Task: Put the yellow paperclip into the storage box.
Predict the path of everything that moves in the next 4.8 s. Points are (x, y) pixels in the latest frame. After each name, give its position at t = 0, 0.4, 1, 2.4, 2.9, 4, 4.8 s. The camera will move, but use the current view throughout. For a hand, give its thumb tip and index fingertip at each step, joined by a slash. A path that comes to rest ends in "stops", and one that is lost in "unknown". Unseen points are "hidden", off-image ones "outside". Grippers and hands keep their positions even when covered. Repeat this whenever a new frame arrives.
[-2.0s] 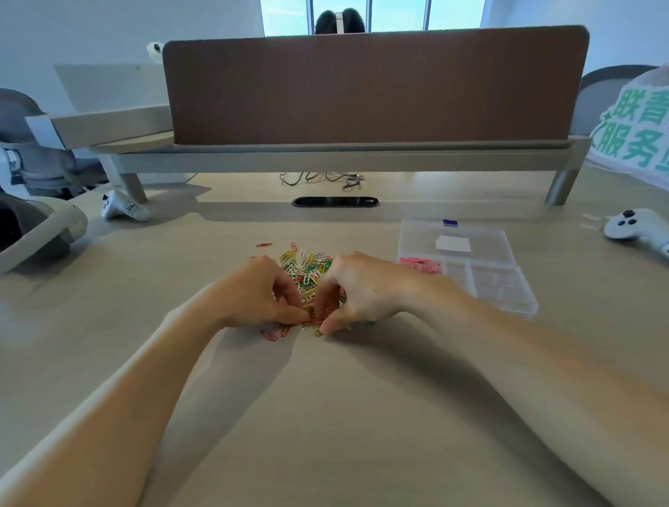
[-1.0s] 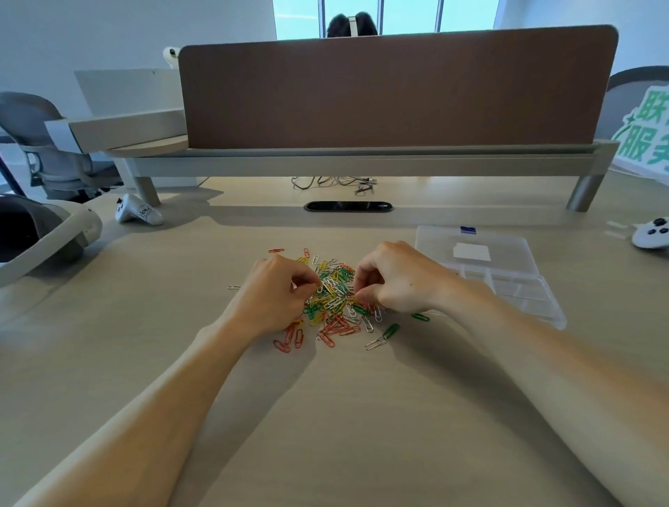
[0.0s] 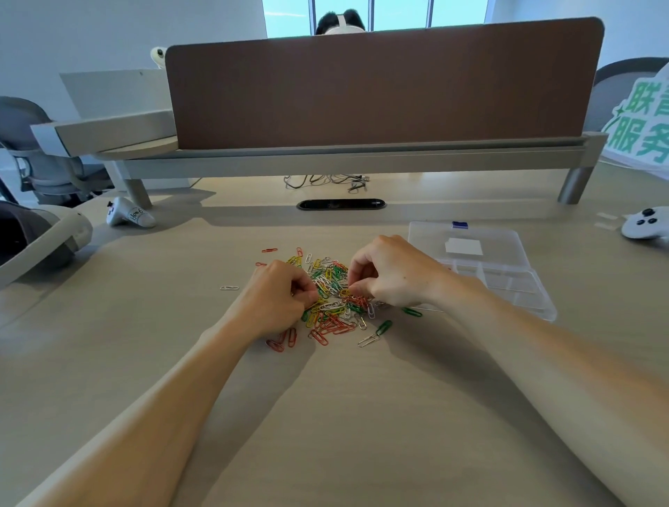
yellow paperclip: hidden hidden (319, 285) (419, 247) (429, 266) (430, 274) hidden
yellow paperclip: hidden (346, 290) (347, 291) (436, 259) (441, 270) (439, 273) hidden
left hand: (317, 291)/(319, 297) (325, 308)/(323, 309) (313, 294)/(322, 281) (415, 255)/(416, 256) (428, 265)/(430, 264) (429, 268)/(428, 267) (395, 257)/(392, 258)
right hand: (347, 289)/(346, 290) (346, 288)/(345, 289) (347, 288)/(347, 288) (441, 258)/(443, 259) (443, 269)/(437, 265) (441, 272)/(441, 273) (424, 268)/(423, 268)

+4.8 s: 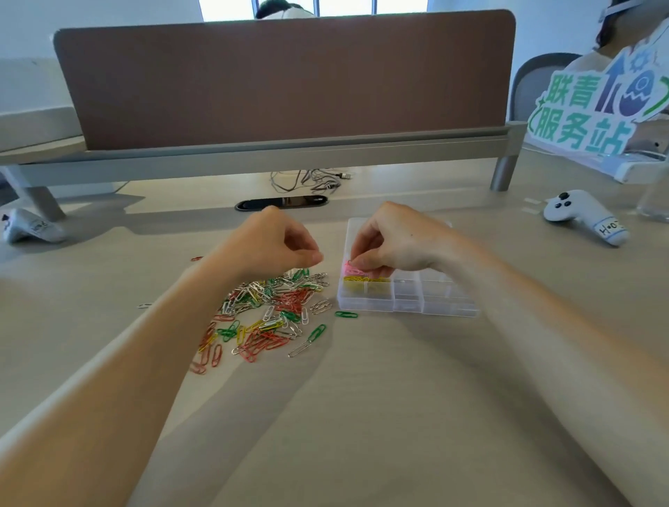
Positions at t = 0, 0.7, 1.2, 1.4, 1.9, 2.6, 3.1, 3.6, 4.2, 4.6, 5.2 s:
yellow paperclip: hidden hidden (247, 329) (241, 327) (243, 309) (363, 257) (360, 266) hidden hidden hidden hidden
yellow paperclip: hidden hidden (255, 305) (256, 306) (267, 286) (378, 262) (375, 275) hidden hidden hidden hidden
left hand: (325, 257)/(323, 259) (269, 308)/(268, 311) (245, 330)/(246, 322) (237, 329)/(237, 329) (238, 317)/(237, 317) (355, 263)/(355, 259) (355, 262)/(357, 258) (318, 263)/(318, 266) (260, 294)/(264, 290) (250, 284)/(252, 282) (245, 291)/(249, 291)
right hand: (356, 266)/(355, 267) (281, 311)/(278, 307) (258, 303)/(257, 301) (258, 305)/(256, 302) (268, 286)/(269, 284) (381, 263)/(383, 265) (377, 272)/(379, 271) (362, 269)/(362, 269) (312, 289)/(312, 289) (303, 279)/(303, 277) (288, 281)/(288, 281)

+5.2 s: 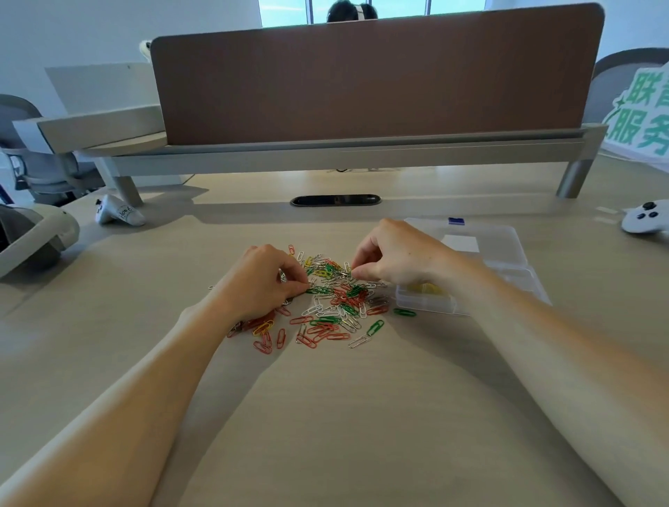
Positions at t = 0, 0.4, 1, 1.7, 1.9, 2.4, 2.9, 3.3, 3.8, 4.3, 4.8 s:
yellow paperclip: hidden hidden hidden hidden hidden (294, 259) (306, 238) (313, 254) (321, 245) (430, 266) (424, 270)
yellow paperclip: hidden hidden hidden (321, 262) (322, 258) (329, 254) (331, 250) (334, 248) (367, 241) (436, 270) (431, 270)
left hand: (306, 281)/(309, 282) (276, 238)/(277, 242) (296, 254)/(286, 257) (294, 241)/(287, 246) (299, 254)/(293, 255) (295, 260)/(288, 262) (308, 244)/(303, 246) (317, 262)/(311, 257) (313, 250)/(313, 255) (429, 269)/(428, 268) (423, 269)/(429, 265)
right hand: (348, 275)/(347, 274) (328, 263)/(327, 261) (322, 271)/(323, 274) (325, 262)/(324, 263) (328, 259)/(326, 261) (332, 256)/(332, 259) (335, 252)/(335, 254) (340, 248)/(338, 252) (369, 242)/(371, 246) (431, 269)/(437, 270) (432, 266)/(429, 263)

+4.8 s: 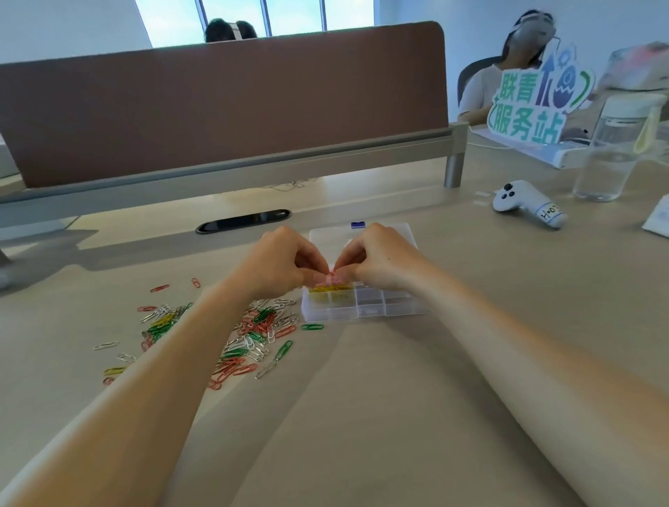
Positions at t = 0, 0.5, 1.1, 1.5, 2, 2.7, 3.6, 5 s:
yellow paperclip: hidden hidden (246, 295) (243, 295) (250, 281) (248, 271) (191, 286) (176, 303)
yellow paperclip: hidden hidden hidden hidden hidden hidden (164, 325) (169, 310)
left hand: (325, 279)/(330, 274) (268, 282)/(264, 277) (237, 290)/(235, 292) (238, 296)/(245, 292) (229, 280)/(245, 286) (244, 277)/(250, 272) (166, 321)/(160, 321) (164, 308)/(165, 301)
right hand: (333, 275)/(330, 273) (302, 271)/(300, 270) (265, 291)/(259, 291) (265, 292)/(260, 292) (250, 279)/(249, 275) (243, 271)/(247, 264) (194, 285)/(189, 285) (178, 314)/(177, 308)

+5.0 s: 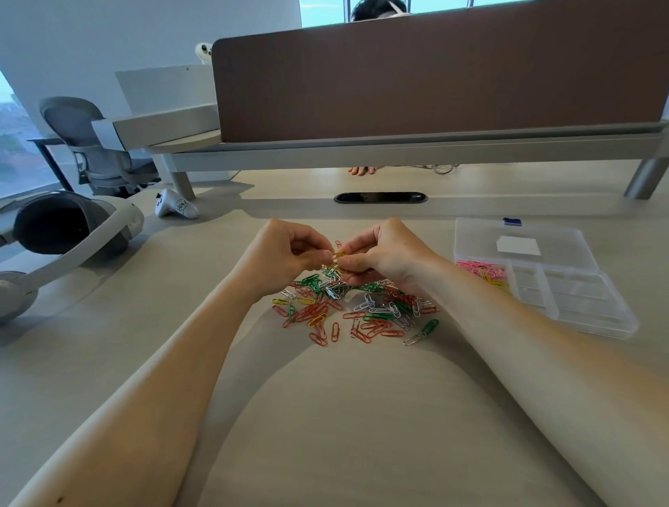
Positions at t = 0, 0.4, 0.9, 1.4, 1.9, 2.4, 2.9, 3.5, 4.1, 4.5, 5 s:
yellow paperclip: hidden (336, 312) (336, 312) (336, 312) (336, 312) (337, 318) (337, 313) (339, 299) (346, 287) (419, 278) (494, 268)
yellow paperclip: hidden (318, 319) (318, 319) (318, 319) (318, 319) (318, 319) (321, 322) (321, 321) (330, 303) (375, 287) (481, 266)
left hand: (329, 260)/(332, 254) (290, 302)/(292, 296) (298, 286)/(300, 285) (307, 302)/(310, 299) (309, 289)/(307, 285) (308, 294)/(306, 291) (317, 323)/(318, 321) (315, 321)/(316, 318) (322, 304)/(322, 300) (368, 292)/(372, 283) (482, 265)/(482, 261)
right hand: (339, 268)/(339, 263) (344, 268)/(342, 264) (344, 269)/(342, 265) (338, 295)/(332, 289) (338, 301)/(322, 293) (338, 312)/(326, 311) (343, 303)/(341, 309) (343, 292)/(336, 295) (351, 278)/(341, 283) (421, 273)/(417, 276) (503, 268)/(505, 272)

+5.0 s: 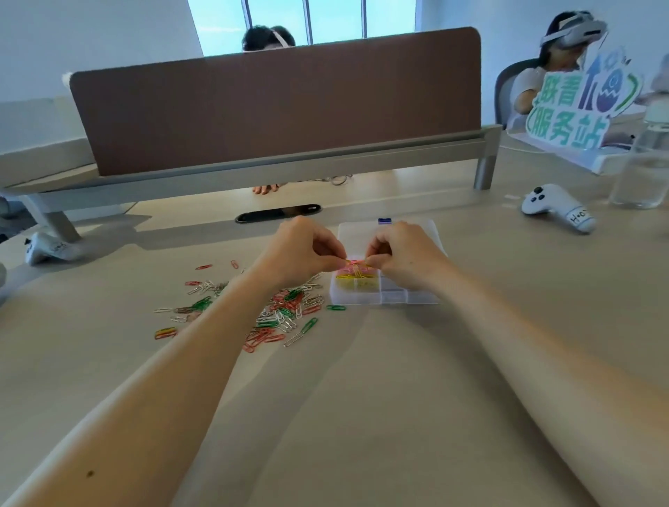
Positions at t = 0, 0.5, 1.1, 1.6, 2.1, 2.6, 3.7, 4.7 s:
yellow paperclip: (165, 332) (165, 332) (165, 332) (165, 332) (170, 330) (171, 312) (235, 256) (239, 272)
left hand: (346, 263)/(346, 259) (347, 260)/(356, 261) (334, 257)/(349, 256) (238, 277)/(246, 269) (170, 331)/(169, 329) (174, 314)/(171, 313) (227, 257)/(231, 255) (228, 290)/(226, 292)
right hand: (367, 262)/(367, 265) (362, 258)/(357, 258) (375, 263)/(349, 261) (303, 268)/(296, 263) (185, 308)/(182, 305) (175, 314)/(174, 312) (238, 250)/(240, 256) (247, 268)/(242, 271)

